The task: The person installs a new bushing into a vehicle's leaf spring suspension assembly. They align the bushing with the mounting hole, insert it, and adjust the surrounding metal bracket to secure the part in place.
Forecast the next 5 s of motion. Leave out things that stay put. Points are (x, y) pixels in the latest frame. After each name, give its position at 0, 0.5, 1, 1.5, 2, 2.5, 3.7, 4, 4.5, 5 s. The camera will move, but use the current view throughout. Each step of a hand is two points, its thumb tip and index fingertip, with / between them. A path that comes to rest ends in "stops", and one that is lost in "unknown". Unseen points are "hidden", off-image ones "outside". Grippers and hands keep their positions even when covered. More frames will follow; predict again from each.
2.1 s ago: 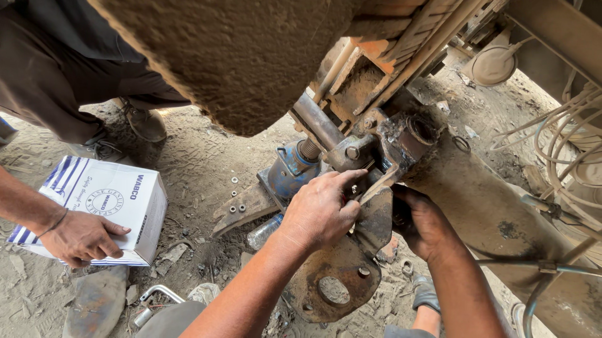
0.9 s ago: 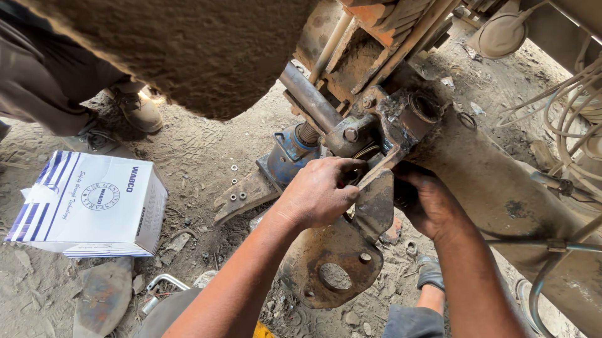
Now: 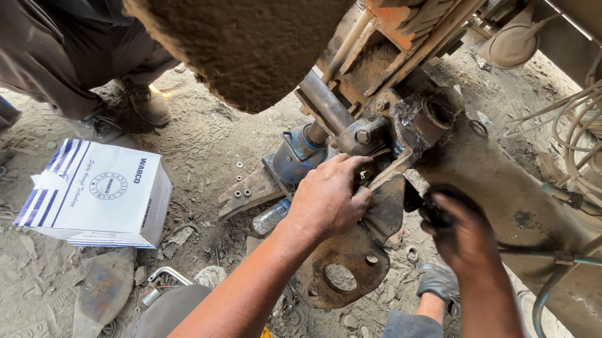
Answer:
dark metal sleeve: (435, 211) (414, 195) (413, 194) (413, 193) (412, 193) (414, 193) (394, 179) (397, 179) (401, 195) (407, 202)
left hand: (366, 192)/(368, 160) (365, 191)/(368, 168) (368, 195)/(364, 163) (366, 194)/(367, 166) (363, 191)/(368, 166) (365, 187)/(370, 169) (349, 188)/(376, 171) (349, 186)/(373, 172) (343, 184)/(358, 183) (350, 184)/(368, 180)
right hand: (445, 197)/(437, 190) (424, 186)/(416, 175) (413, 180)/(409, 185) (413, 179)/(408, 188) (411, 178)/(409, 188) (415, 182)/(409, 183) (380, 192)/(384, 174) (380, 187)/(385, 175) (394, 178)/(387, 179) (407, 188)/(398, 185)

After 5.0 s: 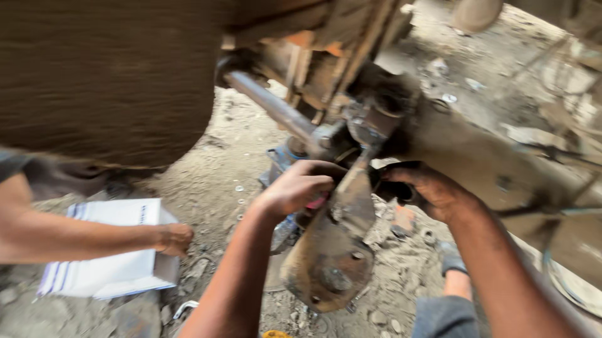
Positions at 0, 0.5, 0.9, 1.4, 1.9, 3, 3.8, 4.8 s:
pink plastic bushing: (317, 201) (310, 210) (422, 262) (444, 279) (397, 192) (348, 161) stops
dark metal sleeve: (395, 190) (396, 246) (428, 263) (450, 278) (417, 200) (414, 179) (392, 190) hidden
left hand: (331, 186)/(348, 178) (318, 175)/(327, 179) (416, 296)/(411, 241) (449, 316)/(440, 235) (336, 193)/(317, 158) (321, 182)/(308, 170) (318, 184)/(310, 172) (365, 207)/(344, 179)
right hand: (391, 176)/(384, 175) (403, 221)/(387, 227) (461, 277)/(420, 240) (465, 294)/(424, 247) (398, 204)/(407, 187) (408, 191)/(403, 175) (377, 195)/(389, 176) outside

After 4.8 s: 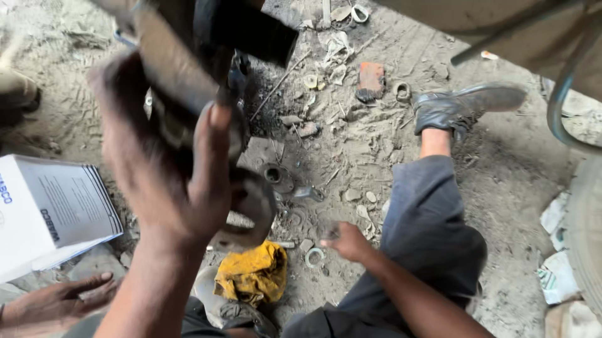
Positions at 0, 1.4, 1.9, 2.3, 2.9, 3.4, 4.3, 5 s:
dark metal lever arm (slack adjuster): hidden (328, 143) (319, 89) (330, 77) (343, 62) (339, 61) (309, 54) (271, 56)
left hand: (214, 105)/(158, 56) (202, 104)/(163, 64) (200, 105)/(161, 59) (205, 104)/(154, 55) (211, 103)/(147, 51) (213, 102)/(150, 54) (205, 102)/(150, 54) (196, 103)/(158, 57)
right hand: (321, 243)/(328, 237) (303, 180)/(305, 179) (288, 133)/(289, 145) (302, 120)/(298, 128) (343, 103)/(310, 85) (322, 113)/(309, 95) (299, 122)/(285, 93) (268, 124)/(251, 95)

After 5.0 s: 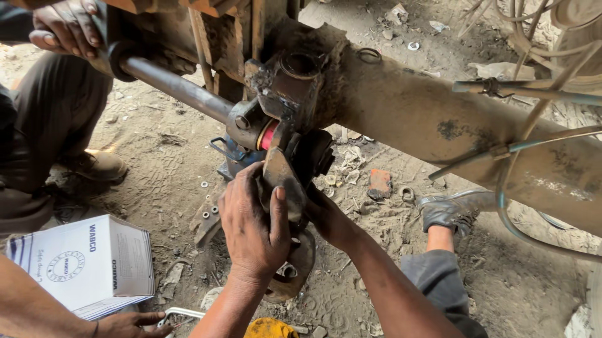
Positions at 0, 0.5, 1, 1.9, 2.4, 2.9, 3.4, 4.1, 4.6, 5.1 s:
dark metal lever arm (slack adjuster): (310, 161) (322, 154) (315, 159) (325, 154) (322, 155) (321, 156) (337, 148) (336, 148) (327, 154) (330, 153)
left hand: (280, 187)/(262, 162) (250, 167)/(256, 158) (251, 169)/(255, 160) (252, 169)/(257, 164) (256, 170)/(259, 164) (254, 167)/(257, 163) (249, 140)/(243, 145) (246, 141)/(243, 145) (241, 145)/(240, 151) (241, 145)/(240, 149)
right hand: (303, 207)/(292, 185) (316, 234)/(310, 210) (346, 210)/(302, 207) (309, 238)/(310, 216) (310, 217)/(302, 190) (306, 216)/(302, 192) (319, 211)/(314, 187) (323, 206)/(317, 184) (308, 223)/(311, 193) (322, 207)/(317, 190)

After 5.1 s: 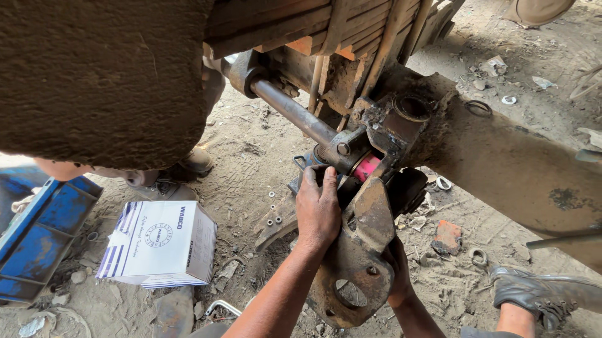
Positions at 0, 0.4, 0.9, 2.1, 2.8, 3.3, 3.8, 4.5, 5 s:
thin metal ring washer: (412, 107) (412, 107) (412, 107) (412, 107) (412, 107) (412, 107) (411, 108) (441, 209) (416, 222)
left hand: (330, 169)/(325, 172) (326, 169)/(323, 169) (291, 153)/(300, 156) (297, 110)/(307, 128) (290, 173)/(294, 175) (320, 181)/(316, 179) (323, 179)/(317, 181) (319, 181)/(313, 180) (319, 185)/(312, 182)
right hand: (383, 246)/(380, 227) (381, 245)/(377, 224) (393, 230)/(402, 202) (393, 220)/(404, 198) (413, 262)/(423, 261) (467, 183)/(479, 153) (418, 134)/(420, 115) (454, 221)/(459, 217) (401, 221)/(411, 216)

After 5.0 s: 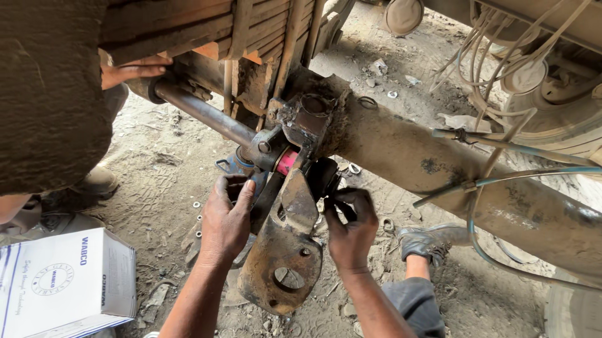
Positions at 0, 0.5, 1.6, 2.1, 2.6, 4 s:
thin metal ring washer: (339, 202) (336, 192) (324, 186) (324, 186) (325, 188) hidden
left hand: (250, 183)/(243, 182) (254, 183)/(247, 182) (259, 185)/(260, 186) (258, 187)/(258, 186) (260, 186)/(260, 187) (273, 180)/(268, 182)
right hand: (327, 203)/(334, 198) (328, 200)/(339, 176) (318, 199)/(327, 184) (320, 199)/(331, 180) (326, 198)/(332, 184) (364, 118)/(371, 111)

